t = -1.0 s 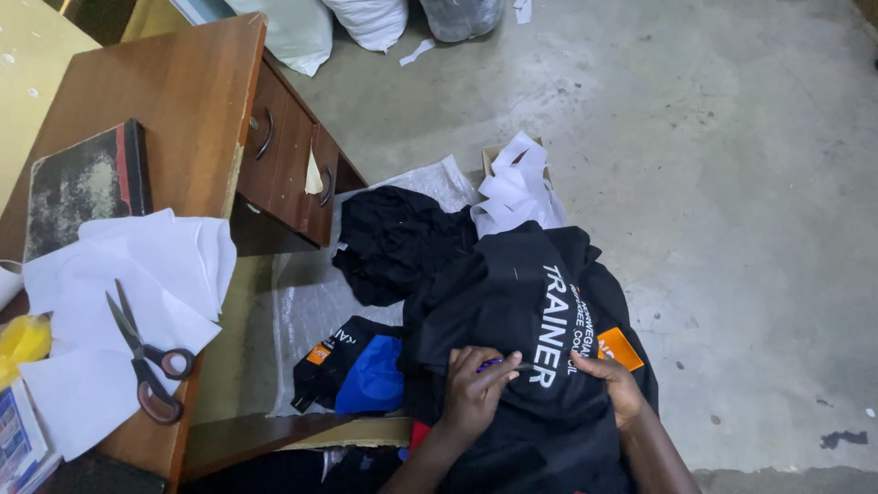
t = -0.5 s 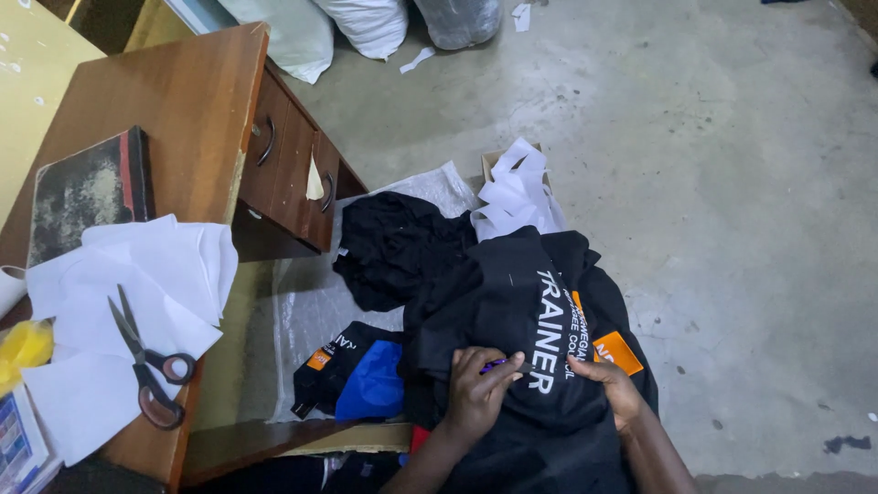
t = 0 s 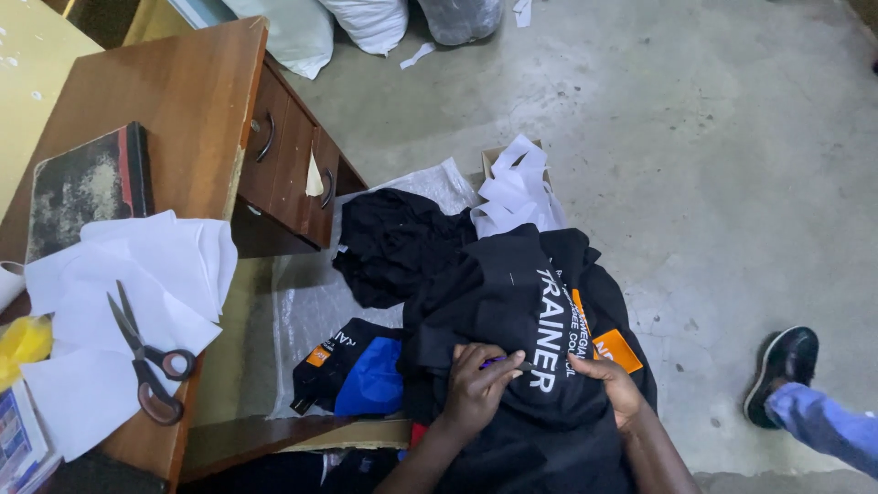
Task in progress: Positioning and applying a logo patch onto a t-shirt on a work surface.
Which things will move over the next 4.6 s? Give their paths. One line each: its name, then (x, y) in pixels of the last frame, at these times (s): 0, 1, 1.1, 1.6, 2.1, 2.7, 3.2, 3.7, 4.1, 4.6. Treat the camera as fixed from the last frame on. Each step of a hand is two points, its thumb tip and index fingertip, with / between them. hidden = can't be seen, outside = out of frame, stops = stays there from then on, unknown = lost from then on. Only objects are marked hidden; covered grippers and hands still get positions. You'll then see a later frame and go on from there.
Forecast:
black TRAINER t-shirt with orange logo: (514, 354) (528, 361) (511, 367) (493, 363) (493, 353) (493, 353) (493, 353) (493, 353) (493, 353) (498, 375)
small purple thread snips: (499, 361) (509, 374) (509, 376) (522, 348) (536, 318) (543, 313) (546, 312) (544, 315) (520, 322) (495, 324)
left hand: (518, 369)/(522, 355) (485, 357)/(512, 324) (502, 374)/(532, 348) (518, 360)/(543, 344) (550, 326)/(541, 279) (541, 317)/(548, 286) (540, 317)/(552, 293) (538, 319)/(552, 297) (533, 321)/(537, 291) (490, 323)/(492, 290)
right hand: (570, 358)/(554, 349) (631, 419)/(620, 352) (611, 414)/(601, 333) (597, 320)/(604, 329) (554, 327)/(557, 322) (563, 329)/(557, 318) (566, 330)/(560, 318) (565, 328)/(559, 318) (572, 340)/(570, 331) (570, 393)/(574, 368)

